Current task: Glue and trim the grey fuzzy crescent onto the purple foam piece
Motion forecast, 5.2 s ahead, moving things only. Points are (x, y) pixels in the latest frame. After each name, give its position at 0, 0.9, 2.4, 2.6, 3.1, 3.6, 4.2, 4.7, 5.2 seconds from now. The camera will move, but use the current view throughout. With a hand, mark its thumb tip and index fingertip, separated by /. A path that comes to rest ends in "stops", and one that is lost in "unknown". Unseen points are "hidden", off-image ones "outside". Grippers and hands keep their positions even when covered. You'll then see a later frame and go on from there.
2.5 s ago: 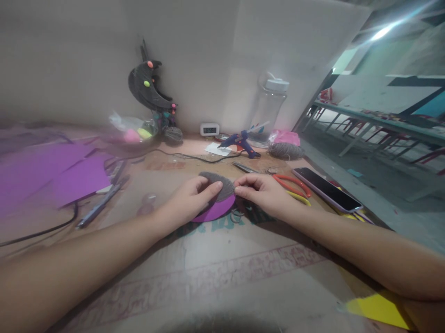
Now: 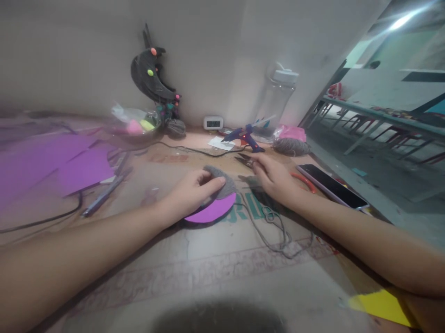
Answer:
purple foam crescent with grey yarn covering: (220, 197) (226, 195) (231, 196) (231, 195) (232, 196) stops
small dark thread snips: (246, 163) (246, 180) (252, 178) (251, 179) (261, 169) (260, 166) (237, 189) stops
right hand: (252, 166)/(244, 162) (234, 193)/(238, 192) (239, 188)/(240, 189) (239, 189)/(240, 189) (261, 160)/(242, 173) (257, 171)/(242, 152) (243, 188)/(237, 184) stops

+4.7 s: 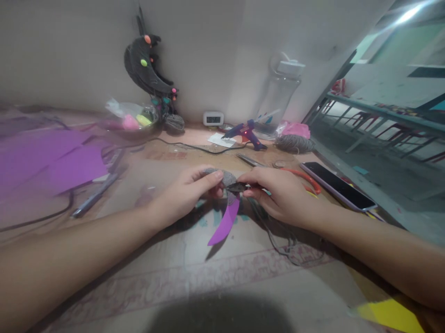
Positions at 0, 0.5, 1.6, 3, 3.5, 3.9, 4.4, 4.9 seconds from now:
small dark thread snips: (239, 188) (239, 187) (240, 190) (240, 190) (239, 192) (239, 193) (239, 193) (253, 193)
left hand: (226, 175)/(223, 189) (226, 176)/(224, 189) (226, 177)/(224, 191) (227, 178)/(223, 192) (228, 179)/(223, 195) (229, 180)/(222, 197) (229, 181)/(222, 199) (229, 180)/(223, 196)
right hand: (244, 189)/(237, 183) (245, 188)/(239, 183) (247, 190)/(243, 185) (250, 189)/(242, 184) (248, 192)/(242, 187) (248, 191)/(242, 187) (247, 193)/(242, 190) (246, 187)/(242, 177)

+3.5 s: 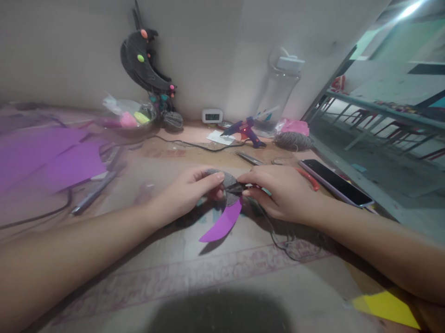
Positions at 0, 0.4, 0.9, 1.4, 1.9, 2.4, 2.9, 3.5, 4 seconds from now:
purple foam crescent with grey yarn covering: (232, 202) (232, 202) (232, 205) (234, 204) (234, 191) stops
small dark thread snips: (238, 189) (238, 190) (238, 191) (252, 190) (260, 174) stops
left hand: (227, 176)/(222, 192) (228, 177)/(221, 194) (227, 178)/(221, 196) (228, 178)/(222, 193) (234, 183)/(225, 193) (228, 186)/(224, 195) (232, 183)/(225, 193) (235, 188)/(228, 198) (231, 190)/(223, 204)
right hand: (247, 189)/(241, 185) (247, 188)/(241, 184) (246, 190)/(241, 188) (245, 184)/(241, 174) (241, 179)/(246, 187) (240, 180)/(248, 190) (240, 180)/(247, 189) (243, 175)/(250, 187) (242, 176)/(250, 187)

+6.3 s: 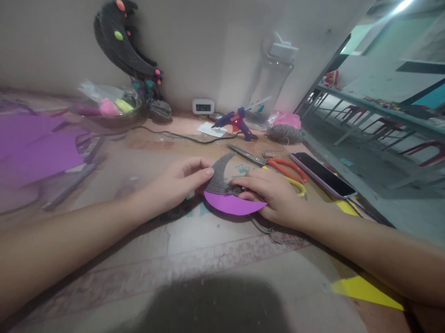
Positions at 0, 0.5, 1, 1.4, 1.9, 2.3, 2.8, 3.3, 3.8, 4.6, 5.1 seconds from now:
small dark thread snips: (238, 190) (237, 192) (236, 192) (235, 192) (238, 190) (236, 192) (236, 193) (238, 185) (236, 190) (233, 194) (251, 186)
right hand: (239, 194)/(230, 186) (240, 197)/(232, 187) (238, 196)/(232, 187) (238, 196)/(231, 188) (240, 192)/(232, 184) (239, 198)/(232, 187) (238, 197)/(231, 187) (241, 189)/(233, 181) (238, 196)/(233, 184) (234, 201)/(231, 191) (244, 188)/(242, 180)

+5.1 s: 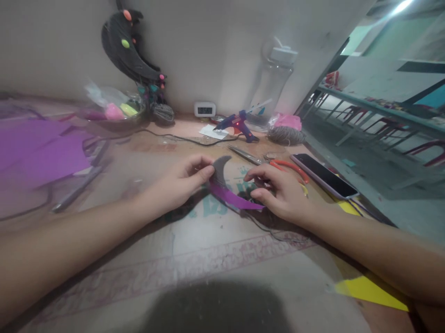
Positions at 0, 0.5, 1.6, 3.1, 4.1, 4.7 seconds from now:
purple foam crescent with grey yarn covering: (221, 187) (232, 186) (228, 183) (225, 187) (221, 195) (221, 194)
small dark thread snips: (253, 188) (249, 184) (253, 188) (245, 186) (230, 195) (229, 197)
left hand: (218, 169)/(217, 173) (214, 176)/(220, 172) (227, 184)/(229, 178) (218, 176)/(213, 187) (218, 181)/(209, 194) (218, 183)/(211, 194)
right hand: (247, 190)/(245, 181) (237, 193)/(239, 201) (237, 192)/(247, 205) (240, 190)/(237, 182) (232, 201)/(231, 190) (231, 201)/(231, 192)

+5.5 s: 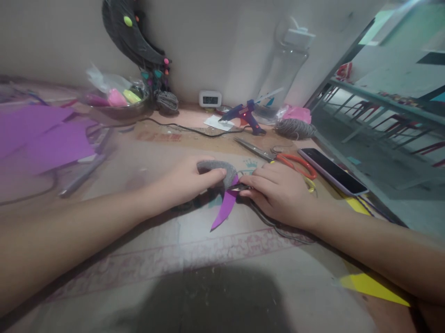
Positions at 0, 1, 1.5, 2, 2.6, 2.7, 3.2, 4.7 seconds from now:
purple foam crescent with grey yarn covering: (229, 186) (231, 186) (231, 188) (232, 188) (232, 188) (234, 188) (237, 180) (226, 178)
small dark thread snips: (238, 188) (240, 185) (238, 186) (239, 187) (240, 186) (243, 187) (261, 144) (252, 152)
left hand: (226, 173)/(215, 184) (225, 173)/(215, 185) (230, 177)/(219, 188) (230, 177)/(220, 187) (230, 175)/(219, 186) (230, 174)/(218, 185) (232, 172)/(224, 183) (228, 167)/(216, 179)
right hand: (240, 192)/(239, 183) (242, 192)/(240, 181) (240, 193)/(240, 183) (241, 193)/(240, 184) (242, 192)/(241, 183) (244, 196)/(241, 186) (264, 149)/(263, 127) (247, 186)/(242, 189)

